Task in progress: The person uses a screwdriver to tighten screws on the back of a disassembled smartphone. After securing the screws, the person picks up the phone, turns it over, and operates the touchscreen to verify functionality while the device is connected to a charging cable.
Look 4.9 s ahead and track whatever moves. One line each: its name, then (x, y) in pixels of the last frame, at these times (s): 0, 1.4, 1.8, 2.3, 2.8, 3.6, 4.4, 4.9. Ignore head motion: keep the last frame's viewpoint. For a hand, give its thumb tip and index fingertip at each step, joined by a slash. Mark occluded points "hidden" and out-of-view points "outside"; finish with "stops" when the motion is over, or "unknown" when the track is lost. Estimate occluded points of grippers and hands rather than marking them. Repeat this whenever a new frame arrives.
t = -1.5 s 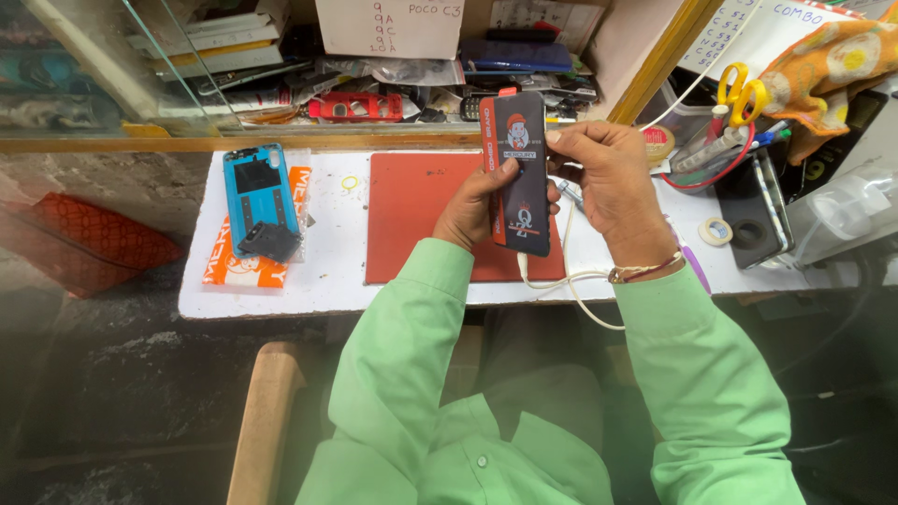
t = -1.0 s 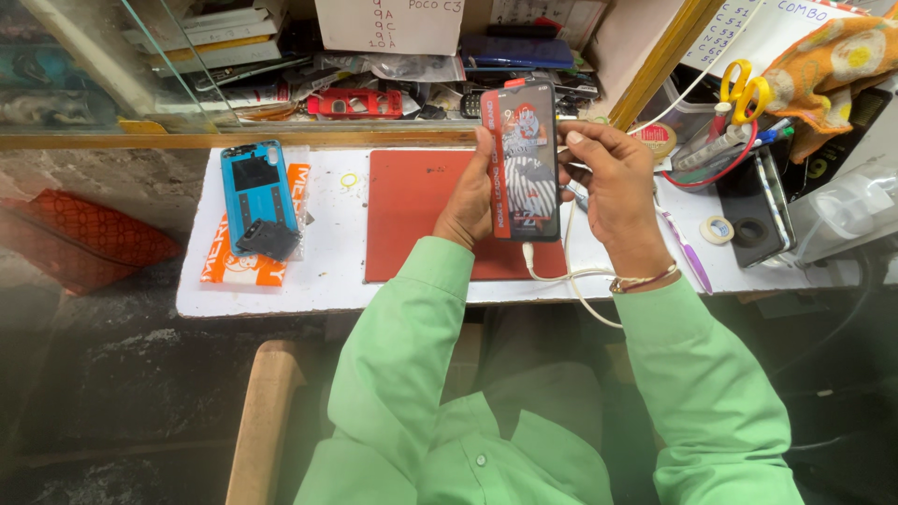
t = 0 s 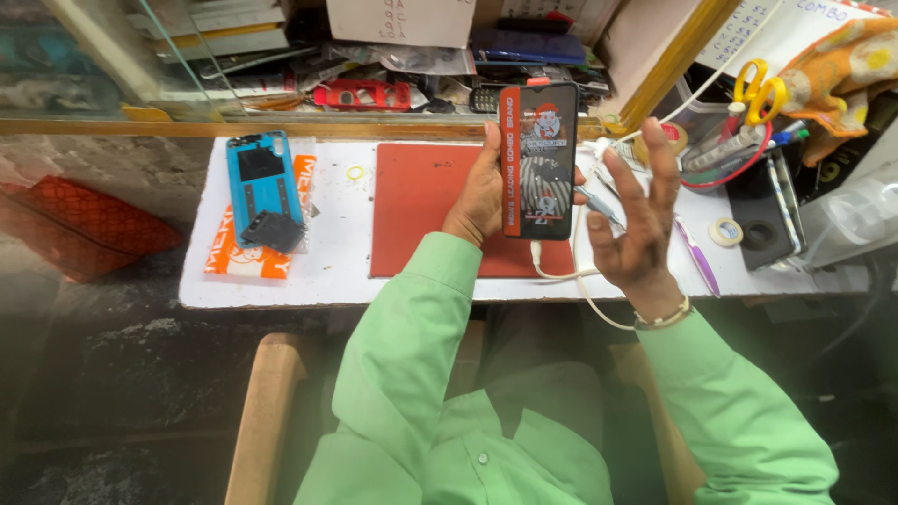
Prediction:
white charging cable: (579, 274) (628, 272) (637, 274) stops
right hand: (591, 210)/(607, 151) (492, 262)/(520, 203) (551, 261)/(589, 210) (517, 274)/(546, 224) (527, 269)/(557, 221) (516, 257)/(534, 210) (512, 271)/(534, 222) (515, 267)/(545, 217)

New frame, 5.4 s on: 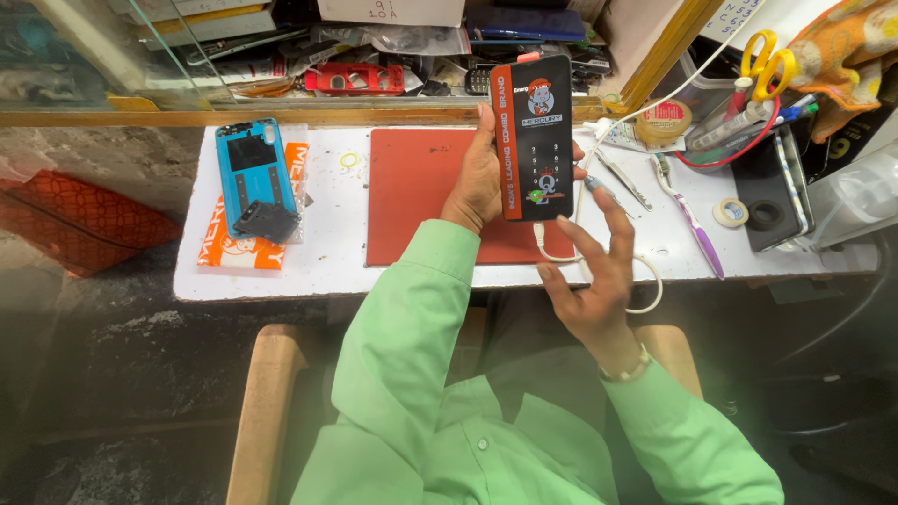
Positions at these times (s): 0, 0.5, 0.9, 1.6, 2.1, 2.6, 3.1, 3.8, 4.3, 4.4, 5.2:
printed screen protective film with red stripe: (532, 139) (530, 140) (532, 139) (533, 138) (534, 138) (535, 139) (536, 144) (527, 156) (533, 188) (534, 206) (538, 277)
right hand: (542, 266)/(563, 222) (659, 495)/(693, 483) (641, 276)/(667, 252) (556, 238)/(556, 212) (548, 241)/(542, 216) (575, 198)/(582, 164) (547, 81)/(553, 56) (540, 105)/(541, 103) (534, 232)/(540, 229) (536, 257)/(539, 253) (546, 350)/(541, 347)

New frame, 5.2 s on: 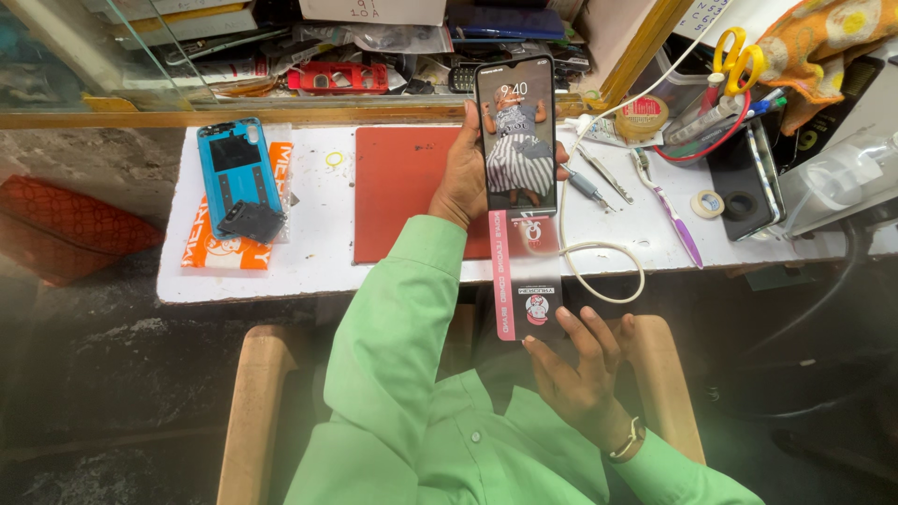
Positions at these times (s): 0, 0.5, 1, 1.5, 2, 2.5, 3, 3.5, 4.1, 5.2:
printed screen protective film with red stripe: (525, 274) (518, 277) (519, 280) (519, 281) (524, 241) (513, 155) (515, 144) (528, 141) stops
left hand: (463, 101)/(546, 110) (462, 99)/(546, 110) (467, 103)/(547, 119) (468, 102)/(548, 118) (471, 101)/(551, 118) (476, 104)/(546, 111) (483, 98)/(539, 102) (477, 100)/(552, 108) stops
right hand: (534, 345)/(529, 342) (527, 350)/(519, 346) (525, 354)/(517, 348) (524, 356)/(515, 350) (529, 298)/(527, 294) (518, 158)/(526, 160) (526, 80)/(525, 76) (534, 223)/(535, 200) (523, 245)/(531, 215) (486, 266)/(497, 216)

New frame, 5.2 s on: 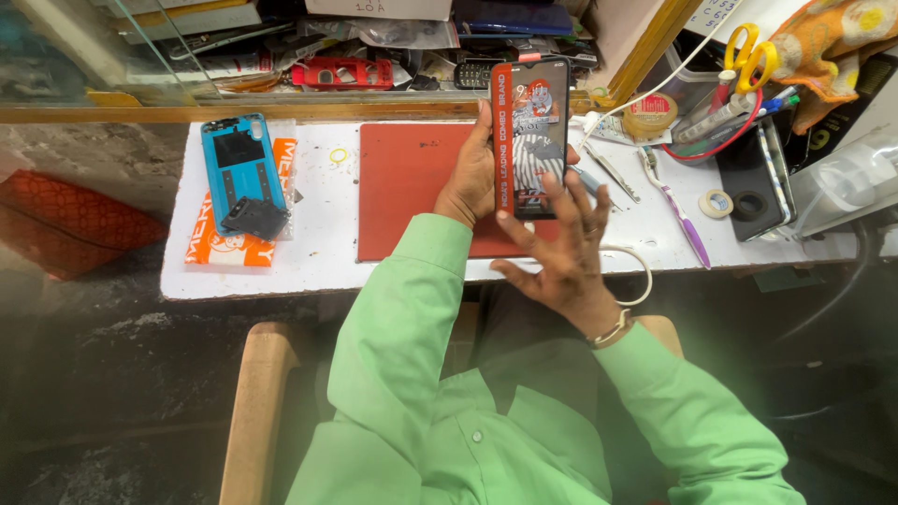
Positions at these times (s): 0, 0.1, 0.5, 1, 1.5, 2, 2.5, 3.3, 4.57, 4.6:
black smartphone: (529, 139) (533, 140) (535, 140) (534, 140) (511, 131) (498, 148) (508, 162) (512, 148) (508, 162) (508, 163)
printed screen protective film with red stripe: (528, 139) (532, 140) (534, 140) (533, 140) (509, 131) (497, 148) (507, 162) (511, 148) (506, 162) (507, 163)
white charging cable: (623, 250) (623, 250) (623, 250) (623, 250) (561, 243) (651, 246) (589, 245) (587, 243) (583, 250) (584, 250)
left hand: (478, 97)/(556, 108) (481, 97)/(555, 108) (483, 100)/(554, 107) (478, 97)/(563, 115) (503, 111)/(543, 101) (501, 149)/(511, 131) (506, 161)/(518, 132) (515, 142)/(522, 124) (493, 142)/(516, 137) (493, 143)/(516, 138)
right hand: (490, 264)/(501, 214) (503, 249)/(515, 197) (546, 213)/(564, 145) (556, 201)/(581, 156) (534, 173)/(544, 148) (533, 173)/(537, 162) (535, 160)/(532, 155) (557, 158)/(548, 151) (534, 160)/(531, 151) (533, 160)/(532, 151)

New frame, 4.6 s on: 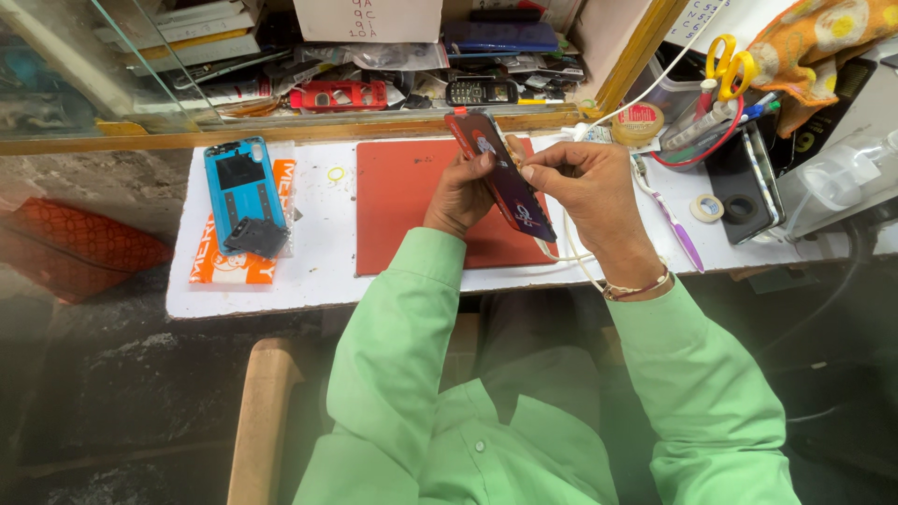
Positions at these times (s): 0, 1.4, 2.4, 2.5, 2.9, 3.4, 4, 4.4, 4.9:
black smartphone: (502, 175) (515, 153) (484, 204) (484, 205) (487, 204) (487, 204) (498, 196) (490, 189) (478, 164)
printed screen protective film with red stripe: (501, 175) (514, 153) hidden hidden hidden hidden (497, 203) (489, 192) (477, 164)
white charging cable: (578, 258) (578, 242) (659, 228) (657, 228) (657, 228) (657, 228) (657, 228) (646, 228) (608, 256)
left hand: (487, 156)/(509, 151) (503, 138)/(498, 107) (472, 214)/(472, 200) (474, 213)/(473, 199) (478, 211)/(474, 200) (479, 212)/(475, 198) (474, 199)/(470, 185) (468, 171)/(464, 150) (418, 143)/(496, 133)
right hand: (527, 172)/(525, 164) (554, 190)/(555, 177) (524, 204)/(521, 196) (518, 203)/(514, 198) (515, 203)/(512, 201) (511, 203)/(510, 201) (526, 211)/(520, 192) (519, 201)/(517, 187) (503, 194)/(496, 185)

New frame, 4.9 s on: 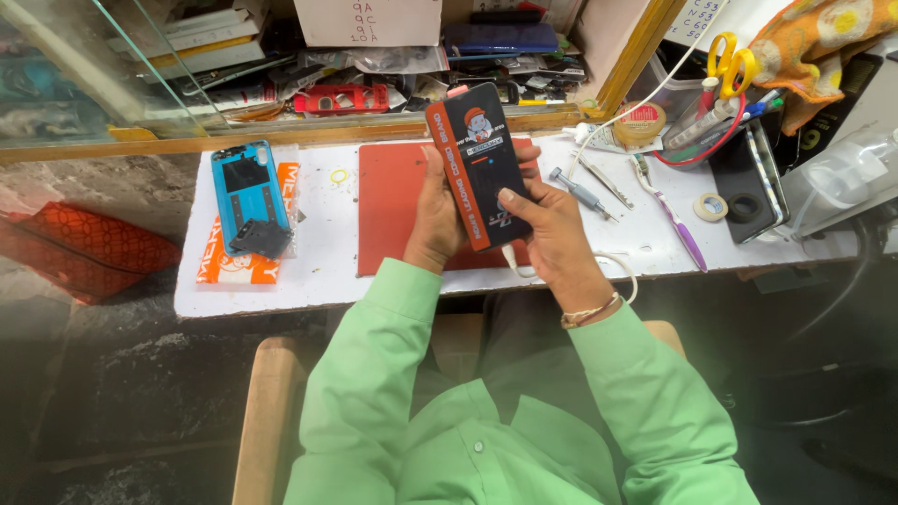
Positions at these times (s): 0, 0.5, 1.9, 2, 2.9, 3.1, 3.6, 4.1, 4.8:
black smartphone: (481, 166) (489, 174) (502, 172) (505, 171) (496, 213) (502, 214) (495, 215) stops
printed screen protective film with red stripe: (480, 166) (488, 174) (500, 172) (504, 171) hidden hidden hidden hidden hidden
white charging cable: (612, 257) (619, 269) (618, 252) (622, 252) (655, 224) (658, 224) (595, 243) stops
left hand: (421, 145)/(499, 135) (433, 145)/(514, 147) (446, 151)/(508, 147) (452, 150)/(500, 146) (475, 219)/(475, 203) stops
right hand: (507, 195)/(499, 186) (504, 283)/(514, 231) (510, 222)/(511, 197) (513, 219)/(516, 198) (532, 224)/(527, 207) (526, 224)/(524, 208) (514, 212)/(511, 206) (511, 207)/(508, 199) (509, 205)/(509, 197)

